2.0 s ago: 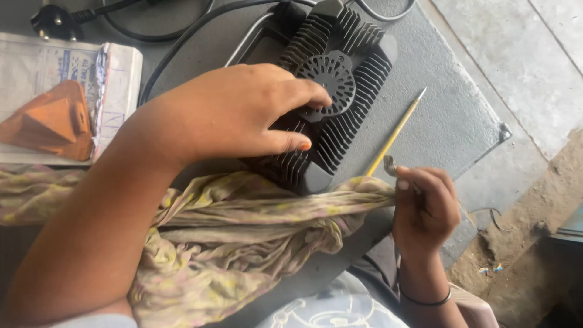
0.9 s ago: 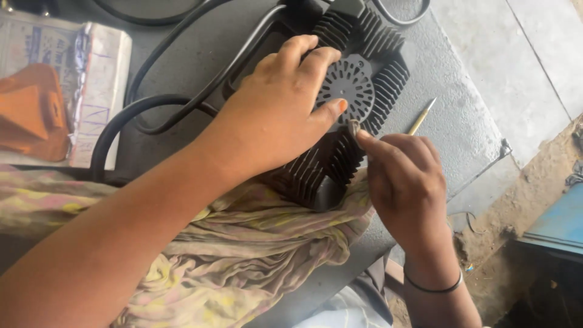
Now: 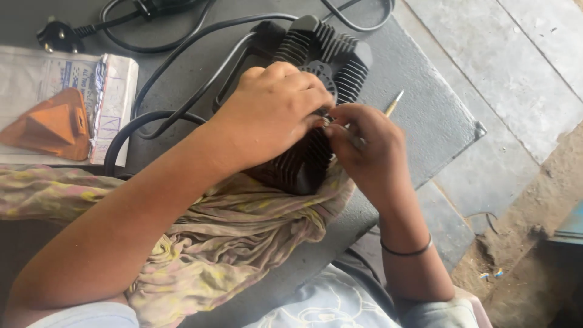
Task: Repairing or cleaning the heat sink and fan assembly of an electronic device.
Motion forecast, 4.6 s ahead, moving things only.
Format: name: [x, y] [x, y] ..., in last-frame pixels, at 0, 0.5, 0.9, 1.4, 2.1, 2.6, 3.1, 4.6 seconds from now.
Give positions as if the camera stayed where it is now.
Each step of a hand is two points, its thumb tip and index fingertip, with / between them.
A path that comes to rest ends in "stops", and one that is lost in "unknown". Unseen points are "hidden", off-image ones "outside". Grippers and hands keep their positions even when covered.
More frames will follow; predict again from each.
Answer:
black finned charger with fan: [314, 102] [316, 102] [314, 98] [312, 91] [304, 95] [311, 99] [307, 101] [311, 108]
floral patterned cloth: [223, 232] [222, 245] [219, 236] [221, 225] [220, 239] [223, 242] [215, 240] [245, 240]
left hand: [319, 124]/[325, 104] [328, 116]/[322, 106] [319, 118]/[320, 109] [309, 117]/[314, 107] [314, 132]/[325, 107] [319, 113]/[329, 93] [313, 117]/[320, 97] [313, 113]/[310, 73]
right hand: [333, 131]/[336, 113] [336, 125]/[338, 120] [331, 133]/[333, 124] [332, 135]/[331, 125] [333, 139]/[334, 127] [327, 129]/[331, 114] [332, 134]/[326, 122] [375, 123]/[375, 117]

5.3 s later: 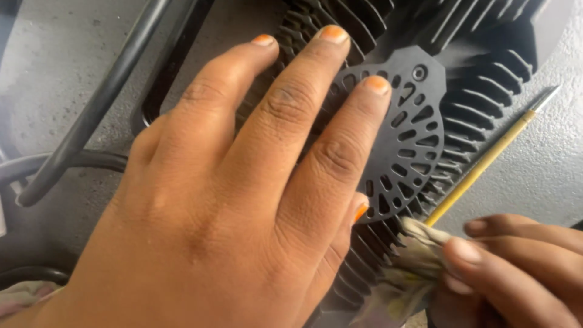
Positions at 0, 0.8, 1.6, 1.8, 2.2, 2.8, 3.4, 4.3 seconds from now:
black finned charger with fan: [369, 155] [358, 149] [369, 150] [369, 150] [365, 168] [339, 155] [321, 219] [302, 201]
floral patterned cloth: [401, 282] outside outside outside outside outside outside outside
left hand: [357, 197]/[371, 81] [372, 242]/[392, 218] [393, 244]/[405, 211] [399, 263]/[414, 221] [392, 261]/[413, 220] [390, 238]/[394, 220] [347, 256]/[416, 222] [345, 245]/[374, 194]
right hand: [439, 253]/[461, 245] [411, 222]/[406, 206] [411, 223]/[421, 199] [409, 228]/[412, 209] [406, 238]/[409, 217] [399, 234]/[400, 220] [399, 259]/[384, 257] [395, 260]/[368, 268]

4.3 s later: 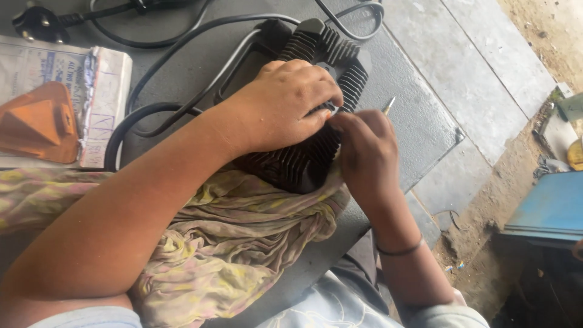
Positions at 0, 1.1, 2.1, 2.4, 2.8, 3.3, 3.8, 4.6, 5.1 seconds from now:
black finned charger with fan: [310, 105] [309, 97] [323, 113] [323, 110] [314, 103] [306, 108] [308, 102] [309, 106] [313, 89]
floral patterned cloth: [223, 237] [224, 231] [279, 221] [278, 216] [278, 220] [273, 223] [284, 221] [255, 224] [235, 229]
left hand: [326, 118]/[334, 101] [321, 107]/[332, 96] [332, 118]/[345, 108] [332, 115]/[343, 105] [325, 116]/[335, 95] [322, 116]/[318, 65] [319, 117]/[321, 70] [322, 119]/[326, 71] [327, 97]/[325, 54]
right hand: [345, 133]/[335, 117] [348, 151]/[338, 129] [353, 151]/[348, 127] [352, 155]/[350, 136] [347, 152]/[343, 133] [350, 155]/[346, 138] [349, 149]/[345, 131] [345, 147]/[341, 131] [362, 142]/[356, 134]

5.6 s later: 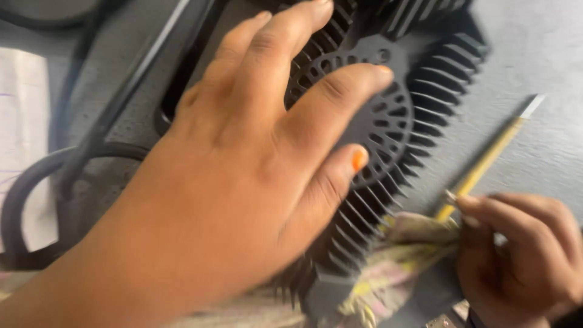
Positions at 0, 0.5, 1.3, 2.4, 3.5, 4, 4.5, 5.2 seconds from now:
black finned charger with fan: [346, 132] [380, 134] [379, 178] [360, 133] [406, 133] stops
floral patterned cloth: [387, 269] [398, 273] outside outside hidden hidden [101, 237] outside
left hand: [360, 160]/[374, 72] [407, 214]/[374, 3] [385, 256]/[375, 101] [367, 210]/[348, 94] unknown
right hand: [487, 224]/[484, 214] [506, 231]/[507, 221] [531, 209]/[538, 207] [438, 187]/[436, 180] unknown

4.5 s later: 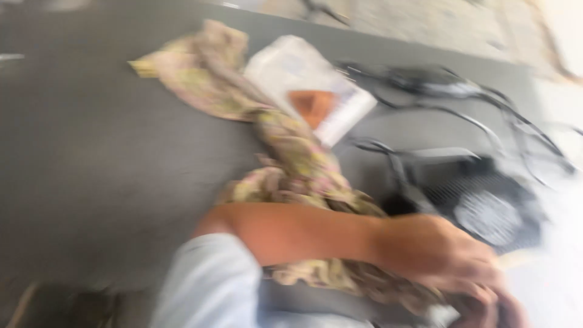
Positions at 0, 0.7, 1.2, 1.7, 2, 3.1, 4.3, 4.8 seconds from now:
floral patterned cloth: [301, 187] [323, 208] [307, 199] [298, 193] [321, 216] [330, 210] [330, 218] [327, 222]
left hand: [473, 295]/[500, 280] outside outside/[448, 317] [472, 320]/[452, 309] outside [477, 304]/[438, 284] [464, 287]/[455, 248] [462, 271]/[454, 252]

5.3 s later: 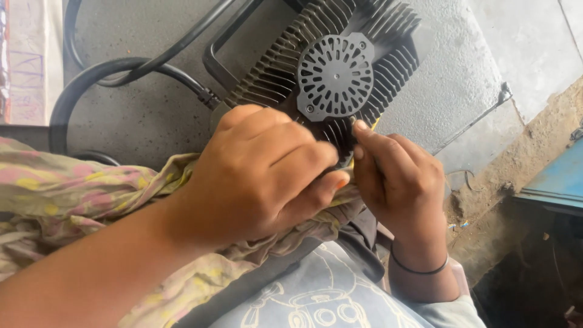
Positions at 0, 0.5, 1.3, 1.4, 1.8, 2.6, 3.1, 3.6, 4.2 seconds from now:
black finned charger with fan: [326, 87] [331, 86] [338, 74] [332, 75] [344, 85] [337, 76] [337, 78] [335, 73] [333, 62]
floral patterned cloth: [146, 196] [197, 289] [197, 295] [194, 295] [193, 281] [203, 252] [207, 252] [198, 253] [191, 248]
left hand: [345, 170]/[331, 151] [355, 156]/[365, 126] [347, 137]/[387, 107] [345, 141]/[385, 113] [357, 136]/[370, 111] [340, 143]/[341, 108] [340, 142]/[338, 110] [339, 145]/[336, 113] [332, 140]/[320, 130]
right hand: [360, 145]/[360, 125] [370, 162]/[370, 133] [381, 167]/[401, 144] [380, 163]/[402, 148] [374, 147]/[384, 135] [375, 139]/[372, 122] [375, 140]/[374, 125] [376, 129]/[372, 114] [374, 119]/[369, 106]

